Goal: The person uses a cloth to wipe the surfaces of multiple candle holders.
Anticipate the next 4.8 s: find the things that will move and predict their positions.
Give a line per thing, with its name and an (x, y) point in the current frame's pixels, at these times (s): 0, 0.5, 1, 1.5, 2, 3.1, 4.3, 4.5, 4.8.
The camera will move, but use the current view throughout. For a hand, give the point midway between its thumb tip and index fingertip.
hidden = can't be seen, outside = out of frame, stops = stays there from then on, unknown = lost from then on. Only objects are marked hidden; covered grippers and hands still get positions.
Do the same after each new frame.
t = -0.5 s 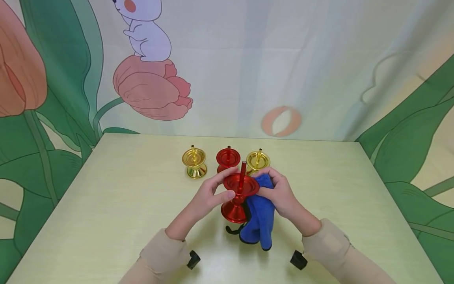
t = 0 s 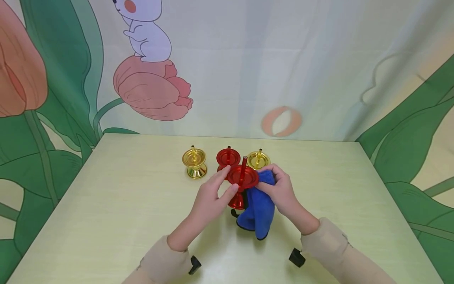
red metal candle holder: (241, 186) (238, 191) (239, 205) (210, 180) (178, 164) (162, 162) stops
blue cleaning cloth: (260, 206) (260, 209) (264, 213) (281, 199) (316, 195) (329, 202) (370, 208) (378, 211) (353, 201)
left hand: (234, 173) (237, 176) (237, 185) (207, 168) (176, 154) (164, 154) (149, 160) stops
right hand: (254, 174) (251, 177) (252, 180) (275, 172) (310, 167) (321, 172) (361, 171) (361, 172) (341, 166)

